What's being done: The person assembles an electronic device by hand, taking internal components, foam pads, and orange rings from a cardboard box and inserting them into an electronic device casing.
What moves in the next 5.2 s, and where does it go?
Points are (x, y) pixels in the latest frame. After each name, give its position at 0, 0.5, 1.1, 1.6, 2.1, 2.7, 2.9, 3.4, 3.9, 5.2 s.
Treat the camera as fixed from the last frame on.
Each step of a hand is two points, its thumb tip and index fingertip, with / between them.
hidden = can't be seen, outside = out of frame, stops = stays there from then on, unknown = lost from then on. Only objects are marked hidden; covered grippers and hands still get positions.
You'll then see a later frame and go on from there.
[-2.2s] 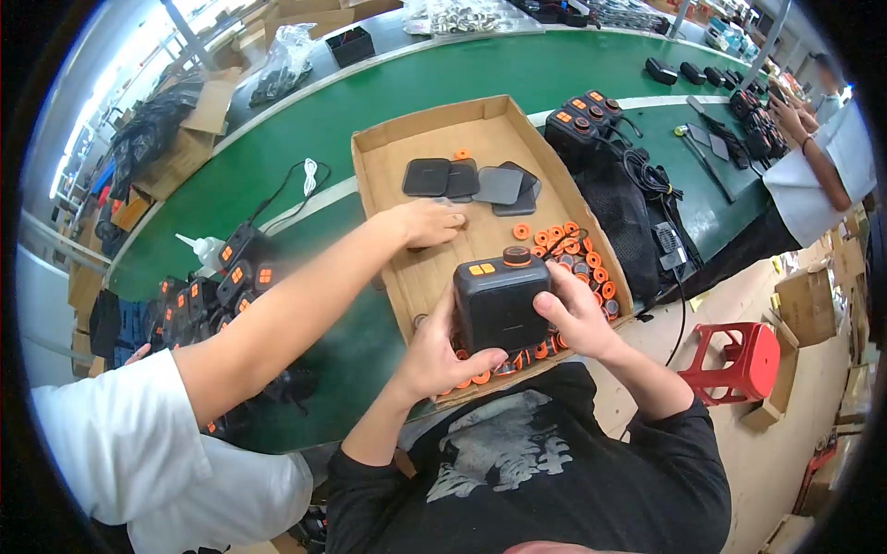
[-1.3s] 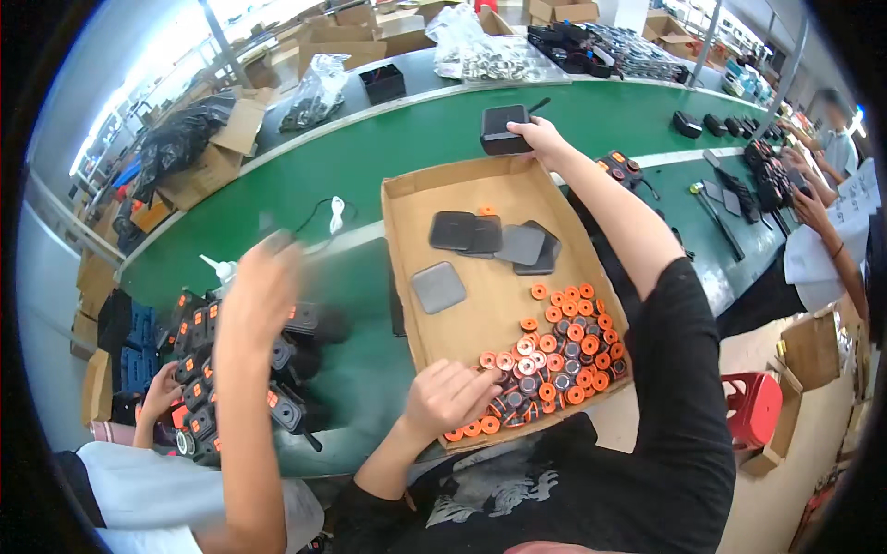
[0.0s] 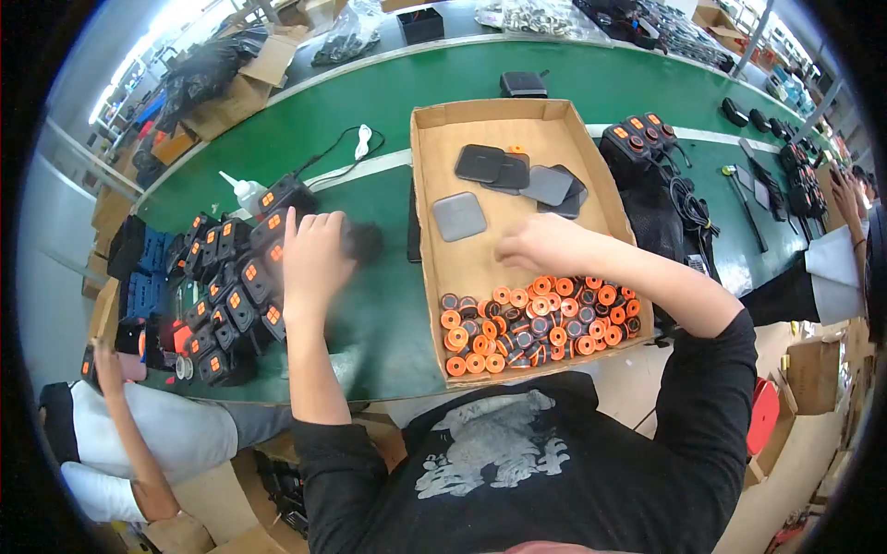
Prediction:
black speaker with orange buttons: (349, 245) (489, 238) (495, 257) (490, 259) (490, 258) (492, 263) (490, 263) (493, 265) (470, 257) (502, 273)
square mesh grille: (459, 216) (459, 216) (459, 216) (459, 216) (459, 216) (459, 216) (459, 216) (457, 214) (580, 130) (507, 285)
orange and black knob: hidden (505, 295) (523, 255) (514, 254) (507, 253) (507, 255) (507, 252) (511, 259) (489, 210) (512, 225)
left hand: (345, 259)/(340, 217) (501, 267)/(477, 198) (508, 285)/(494, 227) (503, 287)/(487, 231) unknown
right hand: (510, 268)/(506, 253) (511, 311)/(506, 293) (535, 271)/(538, 255) (517, 271)/(516, 240) (505, 270)/(517, 245) (507, 274)/(507, 247) (513, 254)/(504, 232) (482, 230)/(459, 209) (596, 151)/(597, 100) (519, 324)/(510, 274)

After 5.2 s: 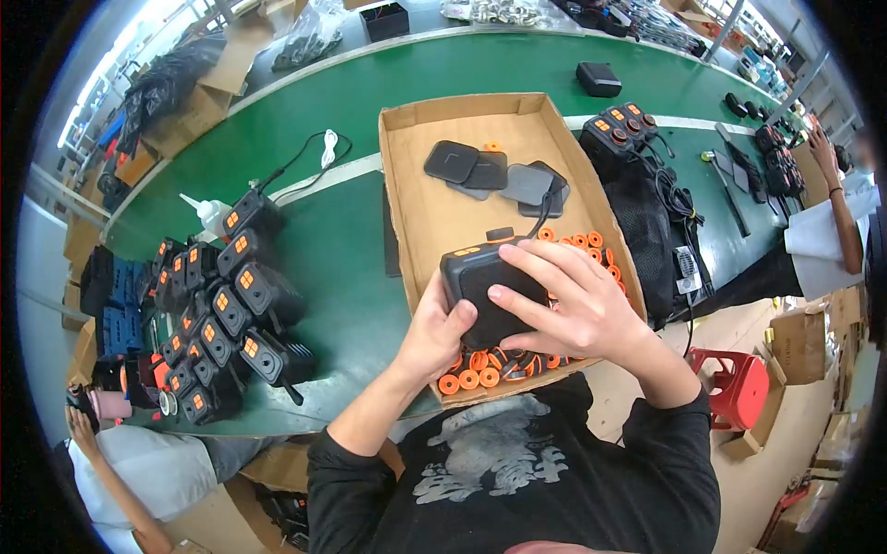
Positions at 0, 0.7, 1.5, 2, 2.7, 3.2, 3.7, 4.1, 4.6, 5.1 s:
black speaker with orange buttons: (495, 291) (484, 303) (483, 309) (491, 304) (480, 278) (492, 270) (481, 272) (483, 274) (476, 288) (515, 253)
square mesh grille: (499, 299) (488, 320) (484, 326) (488, 318) (490, 297) (492, 290) (476, 286) (479, 291) (483, 309) (511, 264)
orange and black knob: (499, 234) (499, 258) (498, 261) (495, 249) (464, 233) (431, 250) (415, 257) (410, 256) (433, 257) (527, 201)
left hand: (470, 300)/(477, 258) (455, 304)/(469, 262) (460, 319)/(462, 264) (472, 324)/(465, 263) (446, 312)/(439, 246) (457, 300)/(454, 247) (449, 299)/(444, 253) (436, 298)/(436, 243) (445, 311)/(427, 253) (497, 315)/(469, 241)
right hand: (514, 339)/(502, 290) (495, 357)/(487, 316) (484, 361)/(474, 314) (481, 355)/(473, 299) (493, 328)/(519, 238) (500, 301)/(539, 229) (464, 309)/(485, 245) (511, 296)/(516, 214) (519, 307)/(513, 249) (534, 293)/(534, 246)

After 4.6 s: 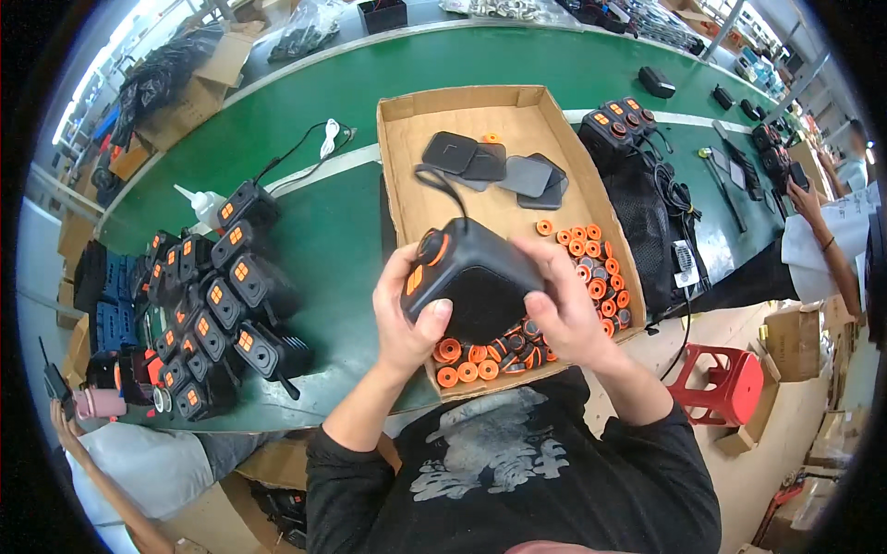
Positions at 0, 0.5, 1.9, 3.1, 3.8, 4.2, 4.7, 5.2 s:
black speaker with orange buttons: (473, 281) (512, 247) (494, 272) (527, 71) stops
black speaker with orange buttons: (259, 283) (259, 283) (259, 283) (245, 290) (385, 208) (464, 228) (480, 230) (468, 236)
square mesh grille: (484, 301) (511, 256) (490, 284) hidden hidden hidden hidden hidden
orange and black knob: (432, 248) (527, 192) (493, 219) hidden hidden hidden hidden hidden
left hand: (446, 303)/(426, 244) (497, 306)/(468, 232) (476, 282)/(446, 224) (502, 335)/(506, 336) (447, 274)/(422, 238) (462, 253)/(462, 202) (479, 226)/(477, 213) (485, 258)/(467, 203)
right hand: (520, 298)/(513, 240) (534, 285)/(533, 238) (513, 294)/(499, 225) (296, 311)/(241, 257) (445, 239)/(405, 139) (525, 234)/(509, 186) (549, 235)/(548, 227) (499, 233)/(497, 214)

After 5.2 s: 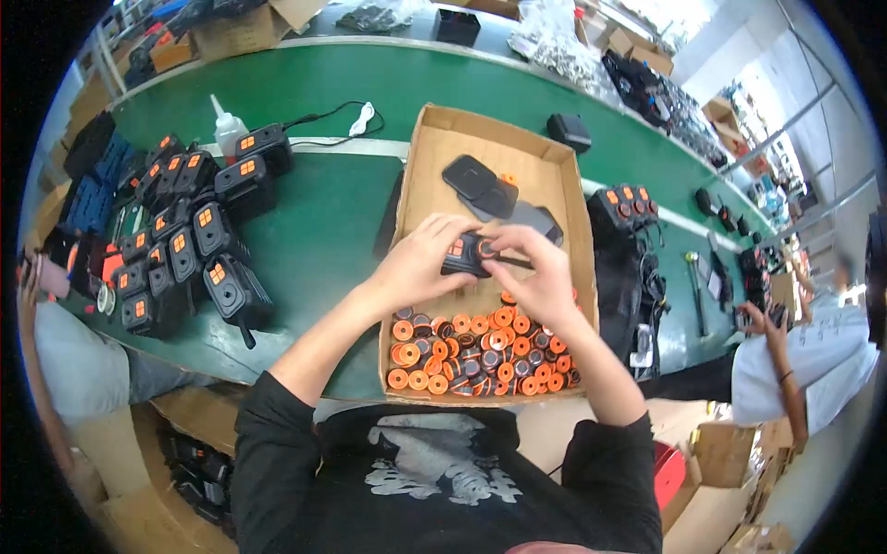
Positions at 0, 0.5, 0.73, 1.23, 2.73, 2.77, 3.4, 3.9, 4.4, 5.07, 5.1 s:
black speaker with orange buttons: (468, 255) (470, 257) (473, 258) (468, 260) (470, 259) (469, 258) (469, 243) (463, 249) (476, 315) (460, 343) (461, 343)
square mesh grille: (468, 176) (468, 176) (468, 176) (468, 176) (486, 198) (486, 197) (513, 316) (523, 309) (476, 330) (462, 357) (462, 358)
orange and black knob: (486, 248) (480, 253) (477, 255) (473, 257) (485, 257) (484, 256) (491, 237) (483, 241) (496, 263) (480, 296) (480, 296)
left hand: (470, 282)/(475, 227) (466, 285)/(473, 230) (460, 286)/(467, 233) (459, 284)/(467, 232) (474, 287)/(481, 234) (473, 287)/(481, 234) (498, 354)/(502, 254) (442, 271)/(448, 200) (423, 279)/(453, 280) (429, 329)/(438, 292) (430, 330)/(438, 292)
right hand: (493, 264)/(499, 246) (481, 269)/(484, 240) (475, 269)/(481, 242) (470, 274)/(476, 248) (496, 194)/(495, 165) (502, 192)/(500, 166) (496, 369)/(527, 275) (494, 349)/(549, 280) (468, 370)/(483, 318) (459, 393)/(456, 344) (460, 394)/(456, 345)

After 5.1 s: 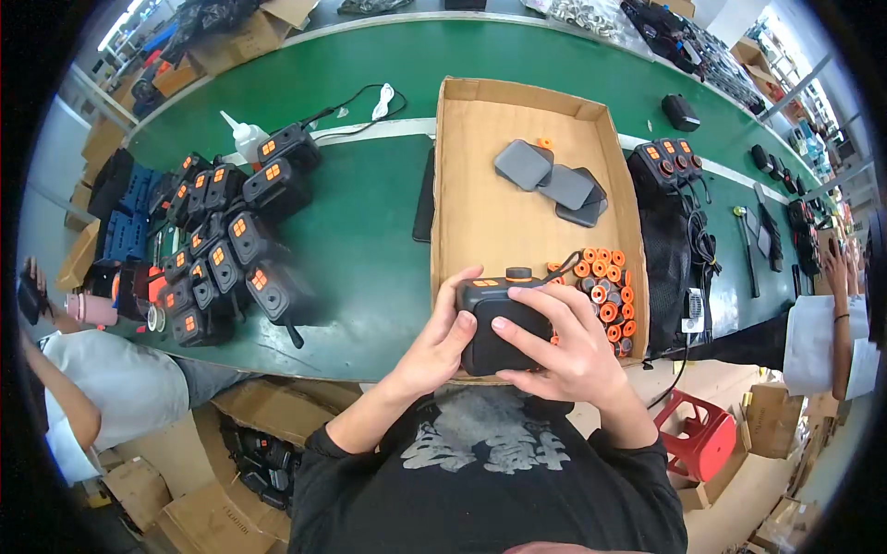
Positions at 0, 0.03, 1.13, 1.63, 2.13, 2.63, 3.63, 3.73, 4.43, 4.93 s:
black speaker with orange buttons: (502, 324) (502, 324) (505, 310) (500, 296) (504, 308) (515, 319) (508, 334) (511, 328) (529, 302) (517, 268)
square mesh grille: (506, 337) (506, 337) (515, 332) (512, 318) (511, 328) (517, 341) (523, 350) (517, 345) (529, 316) (520, 280)
orange and black knob: (518, 274) (519, 275) (490, 272) (482, 270) (473, 290) (472, 307) (485, 312) (502, 297) (560, 261) (531, 216)
left hand: (471, 311)/(480, 269) (472, 311)/(480, 270) (471, 334)/(461, 267) (476, 323)/(458, 274) (487, 337)/(466, 281) (482, 346)/(462, 290) (509, 357)/(487, 288) (513, 364)/(488, 263) (512, 356)/(502, 283) (495, 336)/(468, 261)
right hand: (506, 372)/(499, 325) (507, 372)/(499, 326) (514, 361)/(541, 276) (484, 353)/(545, 274) (483, 348)/(519, 302) (513, 353)/(532, 281) (510, 381)/(518, 312) (518, 374)/(529, 308) (526, 349)/(537, 301) (539, 291)/(541, 237)

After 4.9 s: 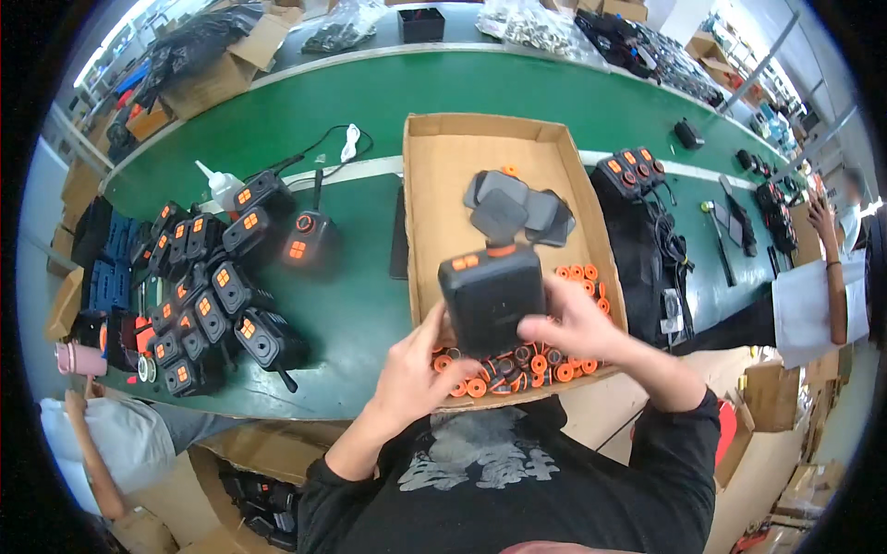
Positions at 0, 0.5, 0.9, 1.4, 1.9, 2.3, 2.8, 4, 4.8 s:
black speaker with orange buttons: (492, 298) (489, 83) (473, 103) (501, 103) stops
black speaker with orange buttons: (310, 242) (310, 242) (310, 242) (316, 243) (472, 270) (470, 274) (473, 283) stops
square mesh grille: (496, 309) (489, 85) hidden hidden hidden hidden hidden hidden hidden
square mesh grille: (499, 215) (499, 215) (499, 215) (499, 215) (494, 215) (490, 216) (565, 293) (474, 364) (487, 364)
left hand: (479, 364)/(446, 296) (382, 351)/(355, 315) (349, 312)/(315, 275) (328, 265)/(295, 233) (461, 289)/(454, 233) (461, 301)/(466, 249) (481, 321)/(474, 266) (481, 393)/(491, 357) (488, 388)/(496, 352)
right hand: (516, 317)/(513, 265) (495, 76)/(509, 84) (491, 98)/(501, 93) (512, 227)/(497, 198) (506, 235)/(485, 216) (502, 227)/(477, 206) (593, 315)/(559, 233) (494, 386)/(508, 329) (493, 376)/(502, 332)

